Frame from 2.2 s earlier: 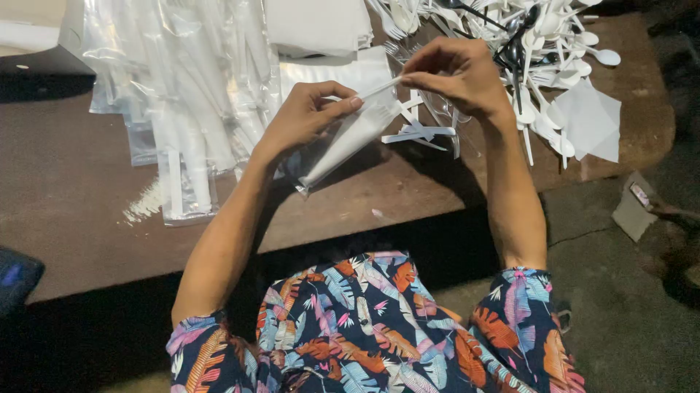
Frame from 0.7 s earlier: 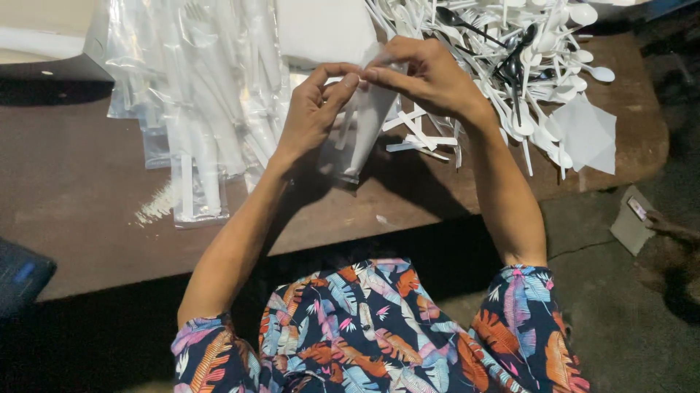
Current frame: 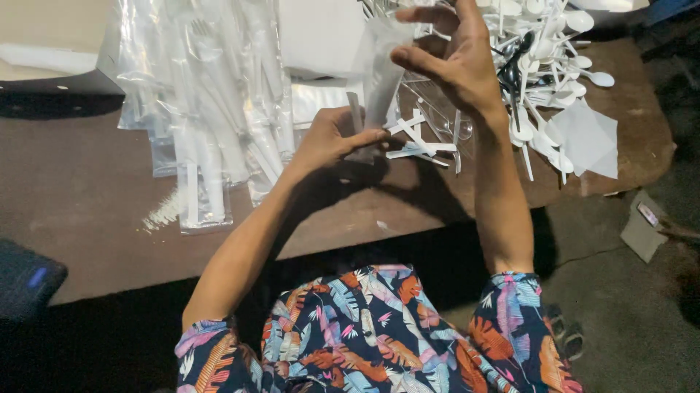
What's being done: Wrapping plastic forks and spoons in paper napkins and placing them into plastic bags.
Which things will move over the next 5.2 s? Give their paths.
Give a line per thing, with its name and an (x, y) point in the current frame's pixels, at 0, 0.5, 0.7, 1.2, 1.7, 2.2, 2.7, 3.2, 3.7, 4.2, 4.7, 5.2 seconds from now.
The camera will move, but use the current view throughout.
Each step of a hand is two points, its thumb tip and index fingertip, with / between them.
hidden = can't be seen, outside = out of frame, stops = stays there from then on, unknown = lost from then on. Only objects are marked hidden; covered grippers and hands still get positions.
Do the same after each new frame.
clear bag with napkin-wrapped cutlery: (378, 90) (352, 99) (313, 113) (244, 113) hidden hidden hidden hidden (254, 120) stops
white paper napkin: (326, 37) (326, 37) (326, 37) (326, 37) (326, 37) (322, 28) (329, 29) (348, 103) (350, 183) (356, 181) (360, 191) (360, 191)
left hand: (384, 134)/(381, 130) (376, 146)/(362, 143) (329, 153)/(318, 155) (218, 122)/(216, 126) (277, 90)/(294, 77) (301, 63)/(303, 68) (313, 66)/(307, 58) (327, 126)/(329, 134) (346, 202)/(341, 163) (354, 221)/(338, 159) (364, 143)/(362, 115) (376, 143)/(380, 119)
right hand: (395, 52)/outside (363, 82)/(364, 77) (320, 89)/(323, 85) (244, 51)/(253, 36) (345, 85)/(339, 40) (352, 59)/(349, 54) (359, 50)/(356, 46) (392, 121)/(380, 117) (364, 199)/(359, 167) (390, 175)/(387, 146) (453, 105)/(453, 95) (488, 98)/(490, 88)

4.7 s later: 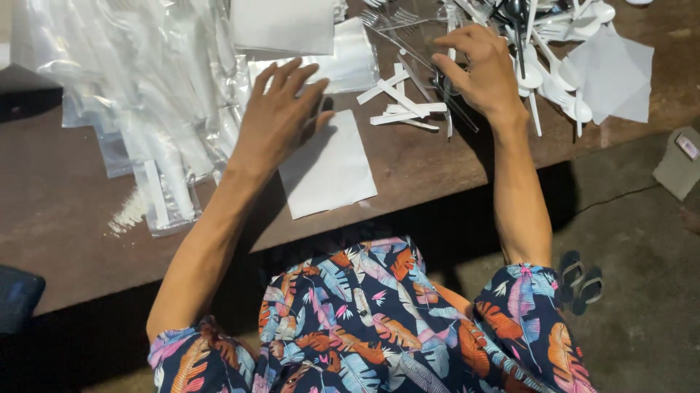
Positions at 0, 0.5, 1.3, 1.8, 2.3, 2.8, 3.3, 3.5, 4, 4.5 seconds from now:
white plastic spoon: hidden hidden (488, 51) (488, 51) (495, 51) outside (457, 0) outside outside outside
left hand: (331, 114)/(324, 81) (344, 114)/(345, 84) (431, 92)/(439, 73) (466, 52)/(500, 42) (476, 70)/(485, 41) (461, 20)/(453, 22) (360, 2)/outside (366, 11)/(370, 7) (378, 27)/(386, 7) outside
right hand: (434, 56)/(435, 42) (478, 42)/(480, 28) (494, 76)/(516, 53) (511, 66)/(522, 57) (520, 57)/(553, 40) outside outside (454, 4)/outside outside outside

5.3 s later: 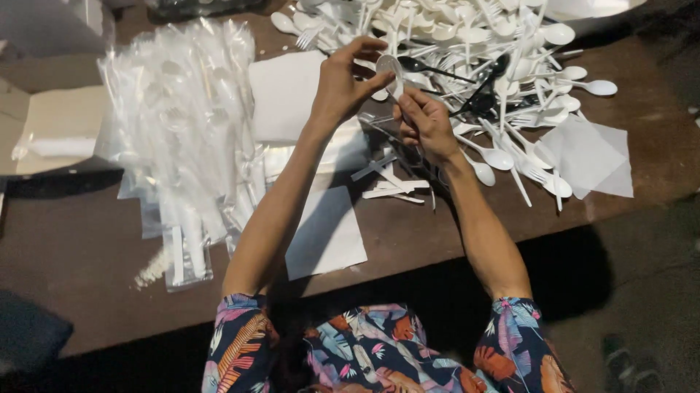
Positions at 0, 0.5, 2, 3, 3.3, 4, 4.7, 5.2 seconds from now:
white paper napkin: (324, 233) (324, 233) (309, 228) (308, 215) (313, 214) (303, 217) (314, 217) (312, 203)
white plastic spoon: (396, 87) (316, 186) (333, 210) (322, 210) (323, 207) (300, 196) (308, 197) (301, 171)
white plastic fork: (394, 85) (307, 190) (318, 214) (308, 213) (312, 209) (293, 198) (297, 199) (292, 186)
left hand: (394, 75)/(387, 50) (280, 164)/(275, 168) (295, 193)/(296, 190) (282, 188)/(285, 184) (285, 189)/(287, 186) (287, 189)/(283, 185) (310, 209)/(295, 175) (306, 205)/(288, 181)
right hand: (402, 99)/(392, 95) (324, 178)/(318, 174) (317, 197)/(309, 176) (324, 179)/(319, 152) (325, 181)/(320, 155) (300, 234)/(295, 222) (318, 216)/(312, 200) (319, 204)/(321, 198)

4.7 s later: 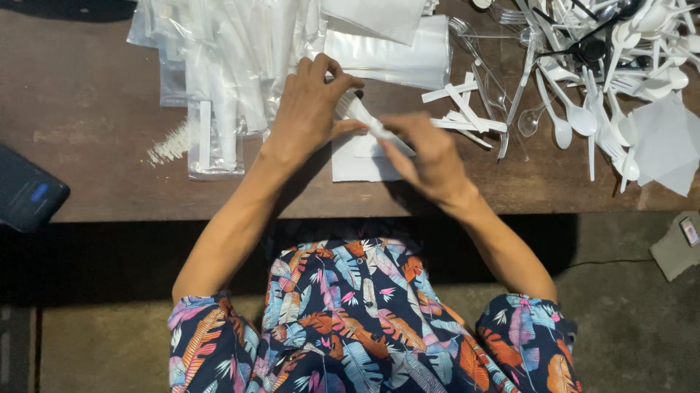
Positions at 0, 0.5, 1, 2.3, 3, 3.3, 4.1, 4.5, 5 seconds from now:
white paper napkin: (370, 140) (375, 124) (367, 80) (377, 70) (385, 59) (379, 76) (382, 45) (370, 28) (381, 42)
white plastic spoon: (359, 114) (360, 79) (361, 41) (358, 37) (366, 34) (360, 48) (344, 34) (330, 22) (343, 40)
white plastic fork: (358, 114) (359, 96) (360, 39) (357, 37) (364, 32) (358, 48) (342, 34) (327, 22) (341, 40)
left hand: (364, 130)/(358, 83) (369, 124)/(359, 88) (384, 53)/(373, 40) (368, 34)/(364, 22) outside/(349, 5) (367, 63)/(377, 29) (359, 28)/(358, 24) (344, 12)/(346, 9) (369, 41)/(356, 39)
right hand: (383, 141)/(382, 120) (384, 127)/(387, 120) (385, 82)/(387, 64) (396, 68)/(398, 52) (406, 61)/(408, 48) (402, 69)/(403, 56) (405, 77)/(416, 23) (421, 58)/(415, 47) (403, 72)/(402, 47)

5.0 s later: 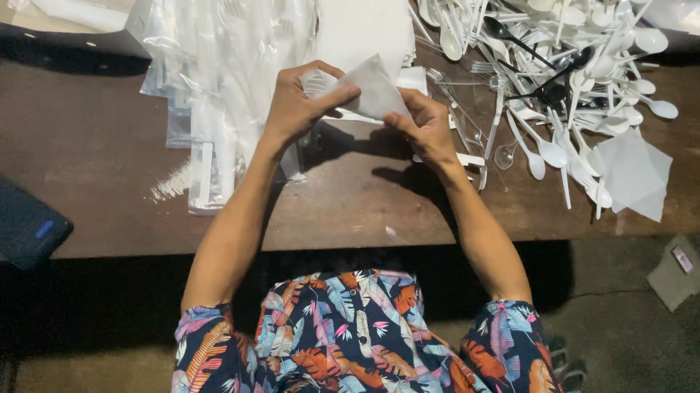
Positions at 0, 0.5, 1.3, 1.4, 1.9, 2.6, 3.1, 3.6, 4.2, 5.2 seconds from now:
white paper napkin: (367, 91) (370, 96) (383, 96) (384, 96) (378, 97) (369, 102) (371, 107) (371, 103) (330, 76) (375, 97)
white plastic spoon: (335, 90) (342, 93) (360, 88) (359, 85) (355, 81) (361, 93) (368, 100) (365, 88) (310, 49) (372, 74)
white plastic fork: (332, 90) (340, 93) (358, 85) (358, 83) (353, 79) (360, 92) (368, 98) (364, 86) (307, 46) (372, 70)
left hand: (357, 90)/(346, 89) (362, 95)/(357, 90) (380, 99)/(369, 89) (379, 96)/(369, 87) (371, 95)/(360, 86) (381, 104)/(367, 87) (382, 111)/(366, 90) (378, 96)/(367, 84) (319, 48)/(322, 49) (366, 98)/(376, 92)
right hand: (388, 115)/(386, 94) (392, 100)/(397, 124) (372, 108)/(379, 114) (382, 107)/(391, 125) (426, 82)/(418, 88) (377, 115)/(379, 98) (373, 120)/(380, 98) (373, 116)/(377, 102) (362, 127)/(356, 137) (376, 119)/(374, 114)

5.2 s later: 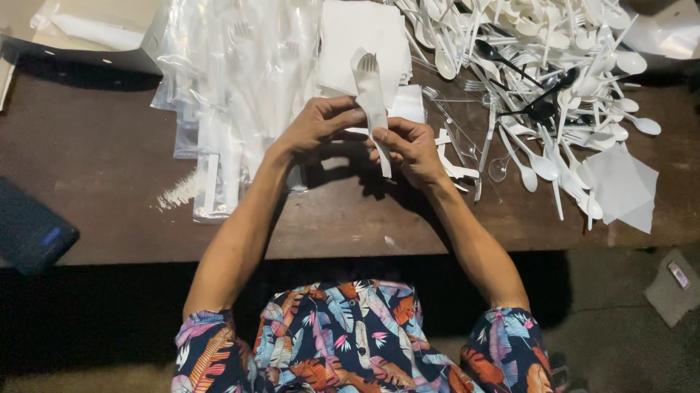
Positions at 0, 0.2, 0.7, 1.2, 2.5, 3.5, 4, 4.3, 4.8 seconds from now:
white paper napkin: (374, 111) (367, 116) (366, 110) (375, 137) (422, 115) (423, 118) (406, 129) (466, 89) (421, 98)
white plastic spoon: (371, 90) (361, 95) (364, 91) (386, 116) (435, 88) (444, 100) (415, 116) (496, 76) (454, 84)
white plastic fork: (371, 86) (361, 93) (364, 89) (387, 114) (438, 86) (447, 98) (417, 114) (501, 76) (458, 83)
clear plastic bag: (400, 105) (400, 105) (400, 105) (400, 105) (396, 112) (389, 114) (372, 112) stops
left hand: (365, 111)/(375, 106) (371, 112)/(370, 122) (379, 107)/(382, 118) (393, 140)/(392, 143) (370, 94)/(376, 98) (365, 100)/(374, 102) (364, 104)/(368, 97) (366, 107)/(369, 96) (372, 110)/(373, 97)
right hand: (375, 132)/(373, 128) (366, 137)/(366, 129) (384, 117)/(385, 119) (385, 121)/(384, 120) (432, 101)/(421, 84) (437, 112)/(432, 92) (410, 133)/(404, 118) (501, 86)/(493, 63) (448, 95)/(447, 77)

